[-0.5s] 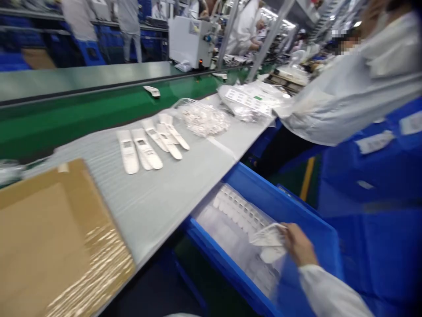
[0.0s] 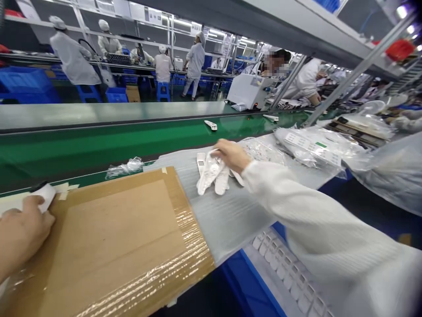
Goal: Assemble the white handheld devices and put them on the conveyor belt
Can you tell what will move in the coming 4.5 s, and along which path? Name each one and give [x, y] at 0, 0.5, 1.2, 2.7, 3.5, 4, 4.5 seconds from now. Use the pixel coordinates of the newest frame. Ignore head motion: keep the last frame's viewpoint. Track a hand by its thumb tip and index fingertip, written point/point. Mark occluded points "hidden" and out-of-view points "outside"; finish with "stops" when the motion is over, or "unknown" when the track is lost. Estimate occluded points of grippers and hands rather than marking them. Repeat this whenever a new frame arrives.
bunch of white plastic covers: [212, 173] [220, 163] stops
white handheld device: hidden [58, 177] [119, 178] [120, 175] [119, 176] [120, 182] [125, 179]
white cover with display window: [200, 164] [200, 164] [200, 164] [116, 178] [105, 176] [98, 180] [98, 178]
right hand: [212, 153]/[213, 156] [179, 157]/[178, 154] [105, 177]/[115, 182] [113, 173]/[120, 175] [119, 165]/[116, 170] [131, 156]/[121, 167] [136, 151]/[124, 167]

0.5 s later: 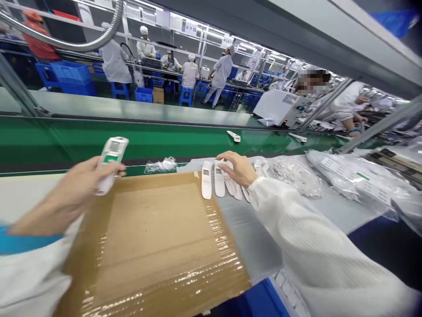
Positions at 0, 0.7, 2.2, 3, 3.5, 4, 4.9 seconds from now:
white handheld device: [111, 164] [143, 174] [157, 169] [161, 171] [163, 177] [169, 176] [123, 143]
white cover with display window: [207, 180] [207, 180] [158, 172] [158, 169] [158, 171] [163, 171] [124, 136]
left hand: [135, 162]/[135, 166] [147, 179]/[151, 181] [155, 176]/[157, 167] [164, 180]/[166, 168] [158, 169]/[170, 191] [172, 187]/[164, 181] [123, 151]/[120, 142]
right hand: [218, 164]/[216, 160] [157, 172]/[162, 178] [165, 170]/[165, 171] [170, 162]/[163, 167] [179, 156]/[167, 164] [185, 153]/[173, 166] [174, 162]/[173, 164]

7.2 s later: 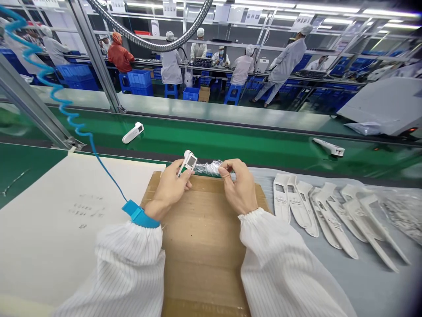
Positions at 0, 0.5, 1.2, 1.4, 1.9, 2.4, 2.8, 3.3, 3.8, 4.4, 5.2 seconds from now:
white handheld device: [186, 166] [195, 166] [210, 169] [189, 164] [180, 163] [182, 166] [196, 167] [212, 173] [214, 168] [226, 183] [235, 197]
white cover with display window: [282, 197] [282, 197] [282, 197] [282, 197] [282, 197] [275, 186] [217, 174] [213, 180] [214, 179] [226, 189] [233, 200]
left hand: [193, 170]/[194, 163] [199, 174]/[203, 171] [207, 181]/[213, 166] [191, 174]/[193, 164] [194, 171]/[193, 165] [198, 166]/[198, 166] [200, 170]/[200, 162] [211, 178]/[212, 170] [213, 176]/[212, 168] [225, 196]/[225, 183] [221, 209]/[220, 196]
right hand: [220, 169]/[219, 173] [215, 173]/[214, 181] [218, 169]/[218, 175] [217, 167]/[219, 174] [278, 176]/[270, 173] [286, 164]/[287, 171] [224, 167]/[225, 168] [215, 180]/[209, 173] [221, 177]/[215, 172] [248, 162]/[227, 172] [244, 170]/[240, 183]

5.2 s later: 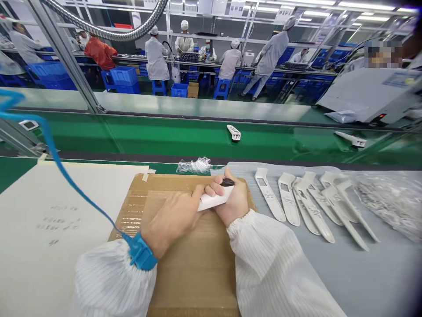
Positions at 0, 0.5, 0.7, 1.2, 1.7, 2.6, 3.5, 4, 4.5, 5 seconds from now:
white handheld device: [215, 195] [193, 181] [186, 184] [160, 135] [16, 128] stops
white cover with display window: [215, 198] [192, 184] [186, 185] [160, 135] [16, 128] stops
white handheld device: [234, 133] [234, 133] [234, 133] [234, 133] [234, 133] [196, 173] [176, 168] [186, 176] [184, 162] [186, 161]
left hand: [205, 208]/[204, 194] [203, 186]/[196, 167] [207, 186]/[204, 171] [159, 142]/[156, 134] [163, 169]/[163, 162] [188, 179]/[192, 183] [171, 170]/[175, 180] [181, 174]/[179, 190] [179, 169]/[182, 168] [176, 173]/[180, 168]
right hand: [227, 166]/[222, 180] [206, 166]/[193, 172] [205, 166]/[194, 174] [209, 166]/[204, 169] [211, 144]/[213, 142] [203, 160]/[201, 156] [193, 158]/[195, 166] [187, 160]/[189, 171] [185, 160]/[190, 160] [183, 157]/[191, 159]

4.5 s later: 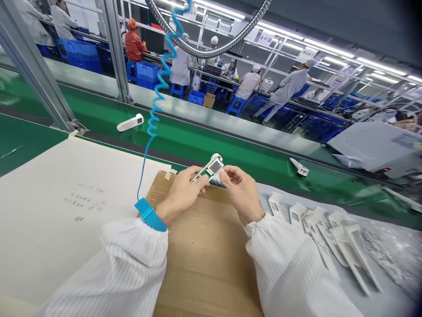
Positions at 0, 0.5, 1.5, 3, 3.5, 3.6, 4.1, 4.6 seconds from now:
white handheld device: [208, 170] [208, 170] [204, 174] [180, 160] [192, 162] [199, 163] [232, 170] [251, 178]
white cover with display window: [277, 209] [277, 209] [277, 209] [277, 209] [277, 209] [283, 223] [233, 179] [239, 181]
left hand: [209, 177]/[209, 176] [205, 179]/[209, 175] [204, 179]/[208, 178] [182, 171]/[183, 168] [197, 167]/[193, 168] [203, 169]/[199, 169] [211, 174]/[211, 164] [222, 187]/[224, 177]
right hand: [219, 170]/[219, 171] [217, 166]/[218, 169] [216, 165]/[215, 169] [215, 165]/[216, 178] [277, 197]/[274, 193] [280, 199]/[280, 200] [236, 174]/[231, 171] [239, 175]/[227, 172]

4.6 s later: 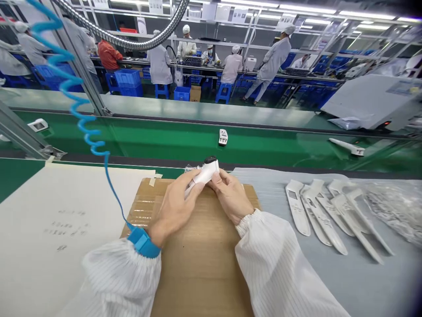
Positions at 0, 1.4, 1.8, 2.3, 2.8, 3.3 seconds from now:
white handheld device: [203, 174] [160, 139] [121, 139] stops
white cover with display window: [205, 177] [158, 140] [121, 139] stops
white handheld device: [223, 137] [223, 137] [204, 130] [209, 130] [181, 184] [165, 176]
left hand: [202, 184]/[205, 173] [160, 140]/[154, 137] [194, 129]/[186, 132] [187, 133]/[177, 119] [184, 191]/[186, 177] [176, 180]/[173, 176]
right hand: [216, 168]/[206, 167] [215, 168]/[208, 169] [215, 168]/[206, 171] [213, 169]/[207, 171] [200, 182]/[198, 180] [201, 181]/[199, 187]

